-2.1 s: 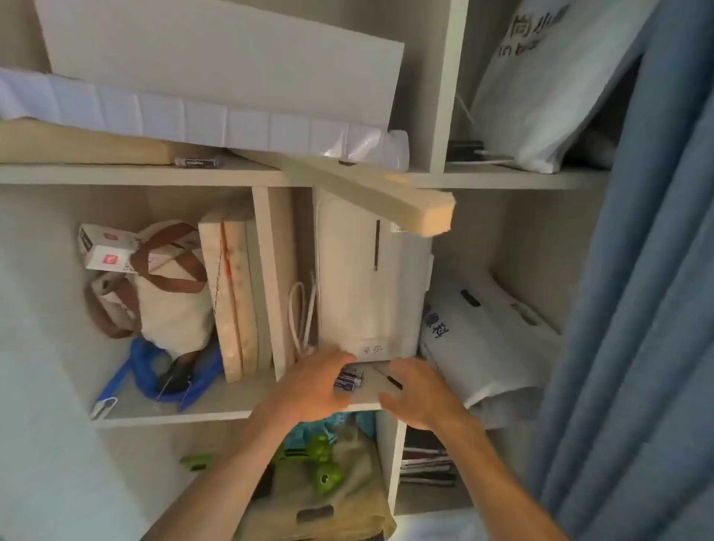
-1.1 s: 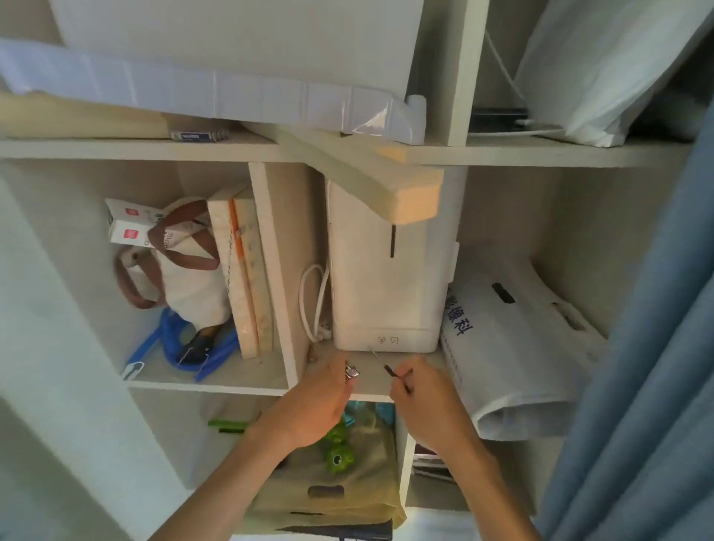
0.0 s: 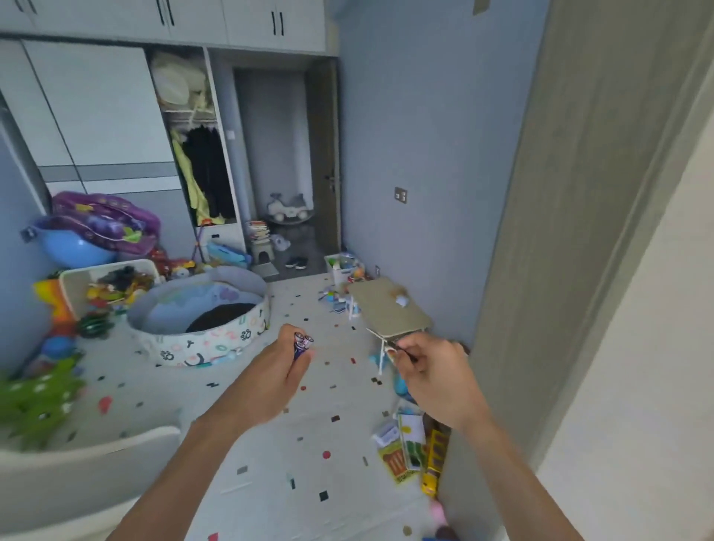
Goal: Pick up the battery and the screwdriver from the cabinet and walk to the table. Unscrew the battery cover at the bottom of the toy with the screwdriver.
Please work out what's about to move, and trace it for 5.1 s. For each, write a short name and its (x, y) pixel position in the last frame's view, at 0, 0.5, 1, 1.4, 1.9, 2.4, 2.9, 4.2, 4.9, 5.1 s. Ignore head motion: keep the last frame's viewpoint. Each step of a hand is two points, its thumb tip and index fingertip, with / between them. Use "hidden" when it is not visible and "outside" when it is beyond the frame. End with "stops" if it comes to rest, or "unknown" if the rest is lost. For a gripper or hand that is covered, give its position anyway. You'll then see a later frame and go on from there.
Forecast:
small black screwdriver: (393, 345) (325, 263) (285, 219) (270, 198) (300, 184) (349, 190) (376, 209) (391, 303) stops
bunch of dark blue batteries: (301, 344) (270, 269) (250, 224) (241, 201) (278, 180) (339, 181) (371, 197) (381, 300) stops
left hand: (311, 347)/(305, 349) (277, 270)/(272, 273) (255, 223)/(250, 223) (243, 201)/(240, 201) (281, 180)/(279, 182) (339, 182)/(339, 182) (371, 199)/(371, 199) (380, 301)/(383, 302) (382, 302)/(386, 303) (384, 298)/(390, 296)
right hand: (402, 354)/(399, 361) (333, 270)/(333, 276) (291, 223)/(290, 228) (273, 199)/(273, 205) (302, 187)/(302, 190) (349, 193)/(347, 193) (375, 211)/(374, 212) (390, 305)/(390, 305) stops

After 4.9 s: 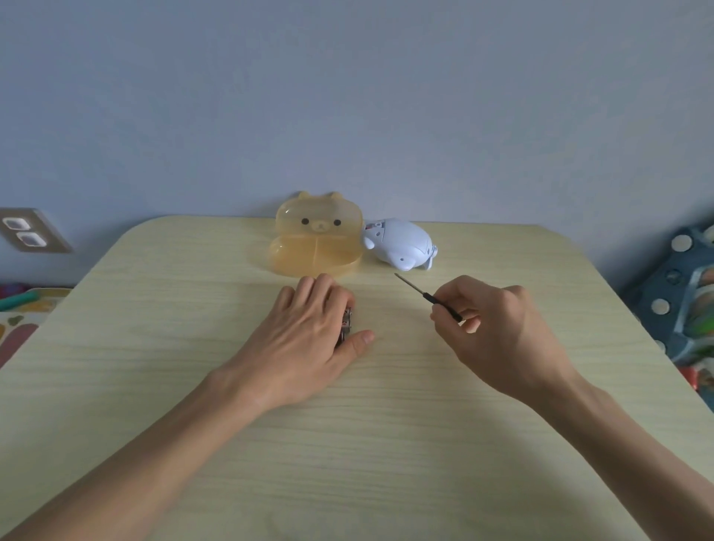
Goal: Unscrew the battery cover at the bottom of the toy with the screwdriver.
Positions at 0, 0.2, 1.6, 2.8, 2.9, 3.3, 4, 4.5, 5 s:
small black screwdriver: (430, 298) (436, 291) (458, 391) (436, 407) (433, 405) (439, 407) (442, 403) (439, 400) (502, 344)
light blue animal toy: (400, 244) (400, 244) (407, 420) (399, 424) (398, 421) (400, 423) (398, 418) (396, 418) (390, 411)
light blue battery cover: hidden hidden (430, 418) (423, 424) (423, 421) (424, 424) (422, 420) (420, 420) (411, 410)
left hand: (368, 332)/(346, 316) (378, 304)/(352, 268) (377, 453)/(384, 379) (385, 462)/(394, 379) (386, 460)/(393, 379) (383, 465)/(390, 381) (380, 457)/(387, 369) (379, 456)/(387, 375) (373, 448)/(382, 380)
right hand: (441, 309)/(439, 308) (448, 303)/(447, 302) (498, 406)/(480, 387) (449, 381)/(458, 383) (453, 395)/(469, 404) (476, 390)/(473, 423) (472, 382)/(481, 421) (468, 396)/(461, 419) (522, 352)/(514, 356)

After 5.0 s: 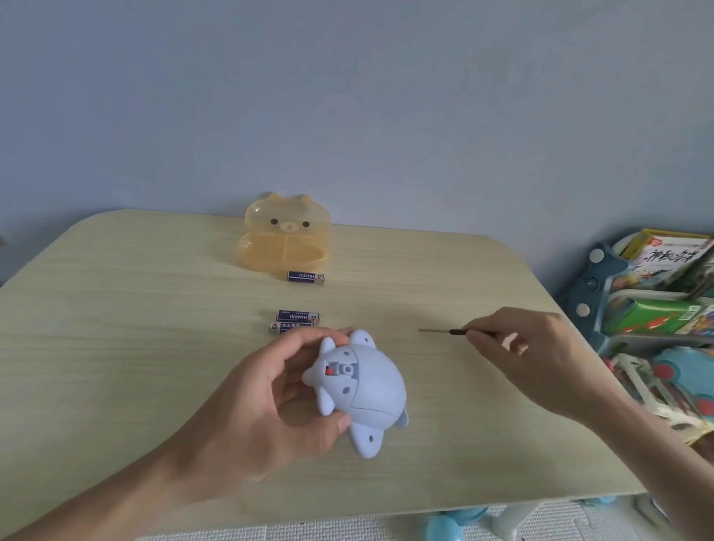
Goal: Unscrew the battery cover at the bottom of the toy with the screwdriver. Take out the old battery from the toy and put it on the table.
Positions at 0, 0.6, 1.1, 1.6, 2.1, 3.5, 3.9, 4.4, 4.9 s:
small black screwdriver: (457, 331) (457, 340) (454, 340) (450, 339) stops
light blue animal toy: (360, 387) (362, 387) (361, 391) (362, 395) (362, 389) (374, 385) (377, 393) (367, 392) (360, 390)
light blue battery cover: (379, 385) (380, 385) (381, 391) (384, 389) (454, 288) (456, 312) stops
orange battery: hidden hidden hidden hidden (372, 369) (376, 364) (372, 372) (352, 366) (351, 356)
orange battery: hidden hidden hidden hidden (371, 404) (375, 400) (367, 407) (354, 405) (354, 404)
left hand: (344, 423)/(354, 356) (346, 427)/(355, 355) (344, 420)/(354, 349) (345, 417)/(354, 354) (341, 423)/(350, 358) (357, 424)/(370, 341) (395, 445)/(402, 378) (395, 419)/(375, 359) (356, 366)/(354, 347)
right hand: (474, 336)/(468, 340) (474, 353)/(464, 343) (378, 428)/(340, 368) (370, 433)/(333, 371) (443, 318)/(445, 263) (397, 409)/(373, 351) (391, 394)/(369, 367) (377, 393)/(356, 362) (380, 394)/(358, 350)

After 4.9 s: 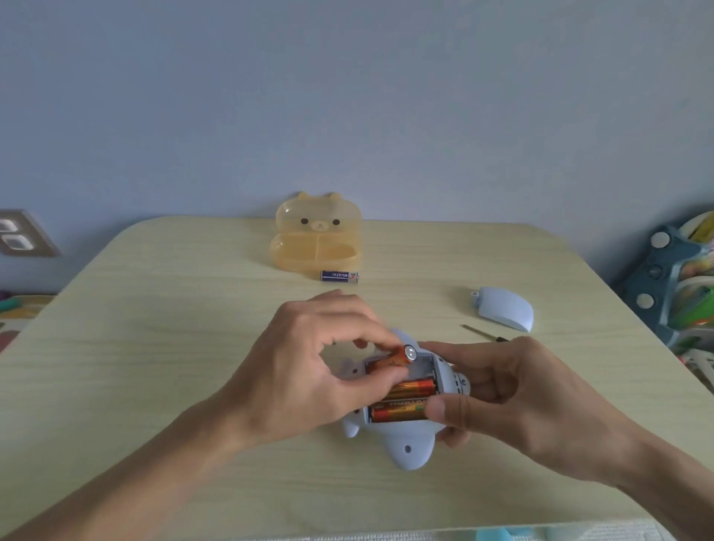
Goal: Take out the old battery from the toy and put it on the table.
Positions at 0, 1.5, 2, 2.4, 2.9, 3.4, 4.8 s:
orange battery: (393, 359) (299, 245) stops
orange battery: (408, 389) (410, 396) (408, 403) (408, 407) (404, 394) (401, 384) (297, 255)
orange battery: (398, 412) (407, 418) (404, 423) (402, 426) (397, 418) (406, 420) (395, 405)
left hand: (397, 370)/(395, 349) (369, 444)/(383, 347) (373, 426)/(397, 349) (363, 423)/(383, 349) (365, 428)/(379, 349) (367, 427)/(381, 347) (359, 421)/(369, 342)
right hand: (426, 400)/(399, 353) (429, 424)/(404, 369) (409, 483)/(380, 410) (392, 505)/(355, 417) (403, 402)/(414, 411) (405, 393)/(397, 375) (422, 374)/(407, 322)

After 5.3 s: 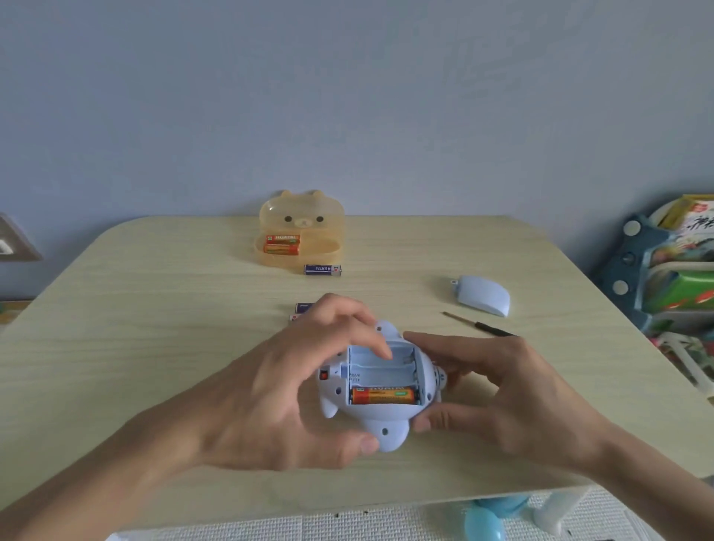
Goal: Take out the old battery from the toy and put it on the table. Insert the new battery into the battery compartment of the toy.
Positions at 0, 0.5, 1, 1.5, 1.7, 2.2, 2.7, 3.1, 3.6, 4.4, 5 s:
light blue animal toy: (382, 382) (384, 382) (375, 389) (375, 376) (374, 373) (379, 376) (367, 368) (357, 374) (355, 371) (356, 371) (352, 376)
dark blue battery: (322, 270) (322, 270) (322, 270) (322, 270) (322, 270) (322, 270) (322, 270) (322, 270) (321, 270) (365, 324) (358, 349)
orange battery: (384, 395) (377, 395) (363, 390) (365, 344) (297, 246) (287, 242) (275, 250) stops
left hand: (376, 446)/(393, 356) (415, 449)/(420, 400) (399, 403)/(390, 381) (373, 365)/(370, 351) (302, 243)/(308, 237) (279, 248)/(283, 231) (333, 432)/(338, 309) (327, 410)/(331, 337) (326, 405)/(331, 331) (334, 403)/(342, 330) (333, 402)/(339, 334)
right hand: (413, 426)/(395, 338) (409, 410)/(391, 332) (404, 422)/(388, 371) (408, 413)/(400, 366) (415, 415)/(402, 362) (418, 419)/(405, 363) (414, 410)/(392, 354) (396, 300)/(385, 276) (332, 273)/(338, 269) (380, 321)/(373, 306) (356, 343)/(348, 342)

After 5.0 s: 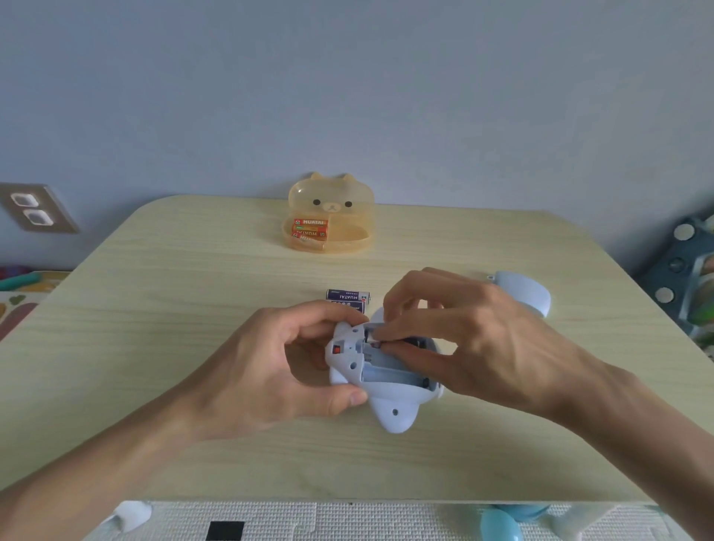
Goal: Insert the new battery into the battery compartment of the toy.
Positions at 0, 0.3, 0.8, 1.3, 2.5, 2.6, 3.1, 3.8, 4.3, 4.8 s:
dark blue battery: (396, 339) (389, 341) (393, 342) (393, 342) (390, 340) (390, 342) (396, 346) (393, 347) (378, 343) (383, 342)
dark blue battery: (348, 296) (348, 296) (348, 296) (419, 287) (387, 359) (386, 361) (398, 366) (395, 365) (373, 360) (382, 360)
dark blue battery: (347, 306) (347, 306) (347, 306) (347, 306) (347, 306) (347, 306) (347, 306) (394, 321) (382, 382) (389, 381)
right hand: (392, 333)/(381, 332) (394, 323)/(383, 322) (368, 296)/(356, 283) (446, 295)/(442, 287) (414, 370)/(403, 377) (410, 371)/(403, 377) (348, 292)/(344, 278) (396, 315)/(385, 298) (393, 372)/(377, 369) (412, 362)/(393, 363)

